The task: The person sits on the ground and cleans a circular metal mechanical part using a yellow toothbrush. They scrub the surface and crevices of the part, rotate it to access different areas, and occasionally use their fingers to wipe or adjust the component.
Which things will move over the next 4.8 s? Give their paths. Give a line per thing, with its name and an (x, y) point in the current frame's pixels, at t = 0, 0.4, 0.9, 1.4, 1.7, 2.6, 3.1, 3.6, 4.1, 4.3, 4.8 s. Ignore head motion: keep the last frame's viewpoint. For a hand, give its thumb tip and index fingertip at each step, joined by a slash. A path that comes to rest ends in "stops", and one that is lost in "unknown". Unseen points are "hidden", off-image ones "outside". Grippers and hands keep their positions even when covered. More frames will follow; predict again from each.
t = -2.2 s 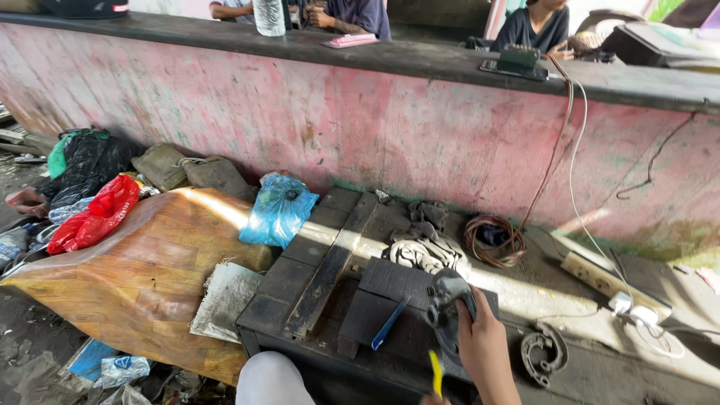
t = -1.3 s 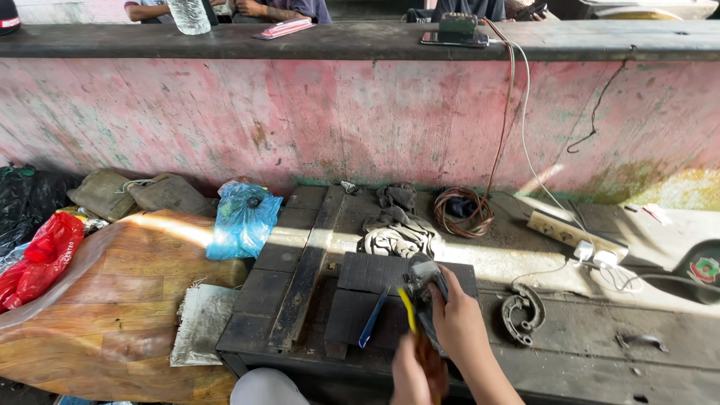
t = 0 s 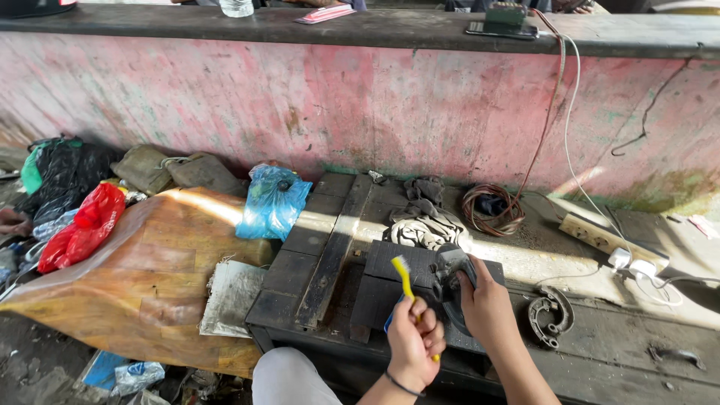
round gray metal brake plate: (453, 283) (454, 285) (457, 284) (455, 281) (439, 280) (450, 283) (467, 284) (442, 283) (458, 282) (457, 275) (456, 272)
yellow toothbrush: (407, 288) (428, 305) (411, 297) (417, 310) (428, 304) (396, 286) (403, 288) (398, 282) (403, 286) (470, 329) (467, 326)
left hand: (416, 302)/(424, 321) (430, 320)/(433, 339) (418, 314)/(426, 332) (419, 322)/(420, 340) (431, 320)/(441, 338) (409, 299)/(412, 312) (413, 297)/(416, 313) (409, 295)/(414, 311) (412, 295)/(413, 313) (470, 343)/(467, 367) (465, 346)/(462, 369)
right hand: (461, 277)/(467, 257) (464, 271)/(469, 253) (465, 270)/(473, 252) (461, 268)/(466, 249) (447, 280)/(452, 257) (457, 272)/(464, 252) (477, 266)/(484, 252) (450, 275)/(453, 256) (467, 264)/(472, 252) stops

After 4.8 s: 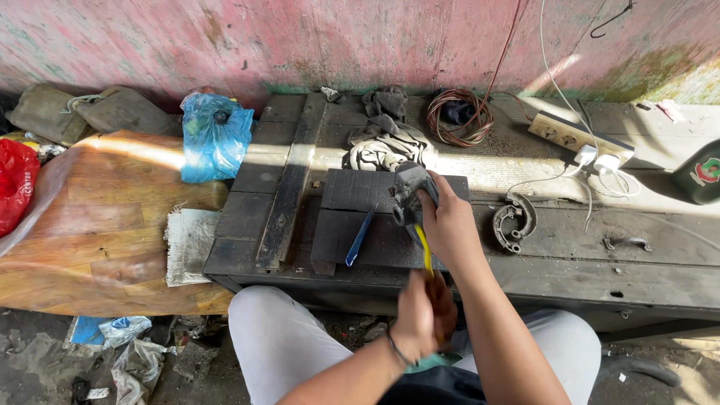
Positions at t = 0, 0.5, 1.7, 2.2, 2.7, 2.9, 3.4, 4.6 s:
round gray metal brake plate: (413, 197) (407, 196) (417, 207) (420, 209) stops
yellow toothbrush: (426, 251) (410, 242) (349, 208) stops
thin blue hand tool: (359, 239) (359, 239) hidden hidden hidden hidden (336, 236) (327, 225)
left hand: (426, 270)/(423, 293) (416, 271)/(413, 292) (367, 226)/(368, 226) (392, 206)/(386, 202) (401, 219)/(398, 194) (405, 218)/(402, 199) (408, 217)/(406, 201) (403, 216)/(401, 204)

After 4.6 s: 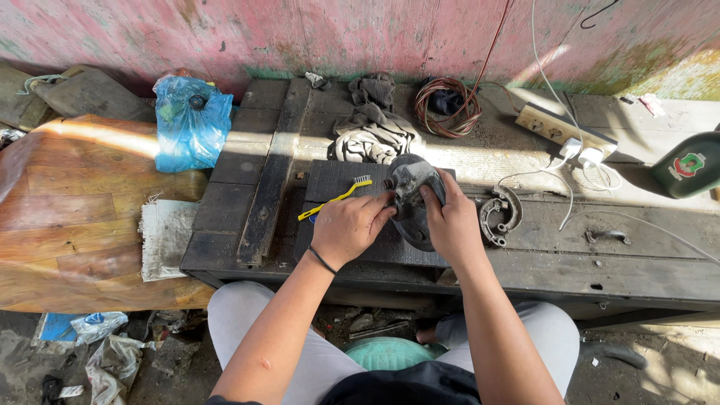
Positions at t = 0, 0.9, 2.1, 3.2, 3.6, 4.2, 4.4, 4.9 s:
thin blue hand tool: (313, 218) hidden (320, 232) (328, 233) (326, 232) (321, 232) (317, 226) (320, 234)

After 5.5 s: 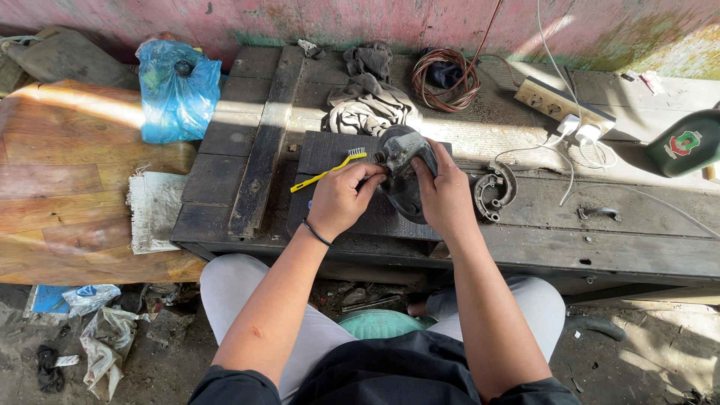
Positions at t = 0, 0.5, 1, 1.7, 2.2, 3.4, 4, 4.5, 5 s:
yellow toothbrush: (330, 171) (330, 171) (330, 171) (330, 171) (330, 171) (330, 171) (330, 171) (339, 164) (341, 160)
thin blue hand tool: (311, 204) (312, 207) (331, 213) (310, 217) (295, 220) stops
left hand: (380, 174)/(385, 174) (387, 175)/(390, 176) (390, 178)/(393, 178) (391, 185)/(393, 184) (379, 177)/(372, 162) (398, 208)/(400, 200) (388, 191)/(390, 187) (336, 174)/(330, 165) (333, 170)/(331, 167)
right hand: (418, 161)/(419, 141) (422, 159)/(426, 139) (425, 159)/(429, 141) (431, 158)/(434, 141) (425, 161)/(438, 145) (386, 198)/(419, 127) (379, 196)/(418, 131) (422, 155)/(433, 155) (429, 152)/(439, 142)

